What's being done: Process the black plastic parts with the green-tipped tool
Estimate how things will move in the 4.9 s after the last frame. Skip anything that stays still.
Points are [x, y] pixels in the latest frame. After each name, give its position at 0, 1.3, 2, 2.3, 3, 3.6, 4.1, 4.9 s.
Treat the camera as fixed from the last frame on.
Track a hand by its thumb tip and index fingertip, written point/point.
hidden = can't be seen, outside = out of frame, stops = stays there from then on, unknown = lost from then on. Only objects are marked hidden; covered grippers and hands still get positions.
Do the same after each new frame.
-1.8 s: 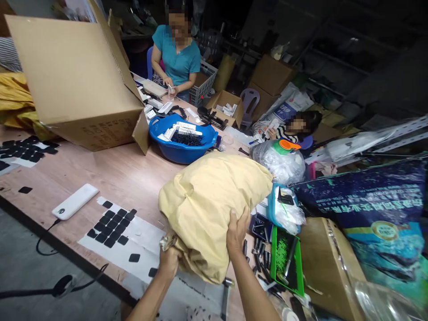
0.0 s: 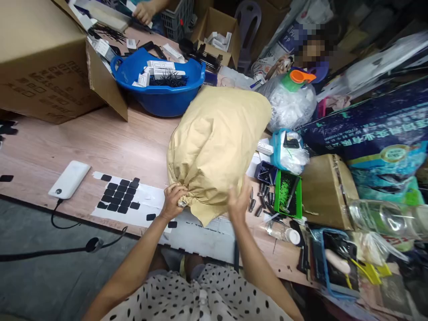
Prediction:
large full tan paper sack: [217, 150] [217, 140] [215, 145] [215, 146] [215, 147] [214, 143] [215, 139] [218, 127]
left hand: [185, 198]/[189, 194] [178, 215]/[176, 199] [176, 215]/[171, 196] [177, 215]/[170, 195] [174, 222]/[155, 196] [172, 212]/[146, 193] [191, 205]/[175, 188] [195, 188]/[180, 173]
right hand: [228, 185]/[242, 172] [185, 214]/[187, 199] [181, 226]/[183, 211] [183, 226]/[182, 213] [196, 259]/[196, 245] [202, 224]/[225, 219] [197, 199]/[216, 194] [200, 183]/[216, 179]

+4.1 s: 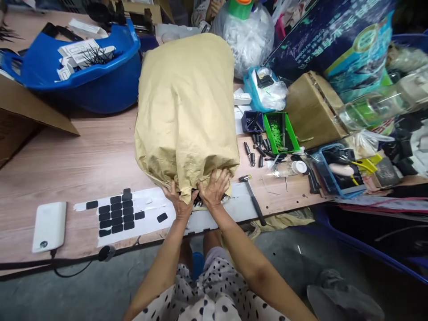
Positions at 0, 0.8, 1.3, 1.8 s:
large full tan paper sack: [187, 114] [184, 100] [186, 120] [187, 120]
left hand: [196, 190]/[172, 182] [191, 172]/[168, 165] [162, 190]/[148, 182] [158, 195]/[158, 185]
right hand: [198, 182]/[213, 168] [193, 166]/[207, 154] [200, 169]/[212, 157] [201, 168]/[211, 159]

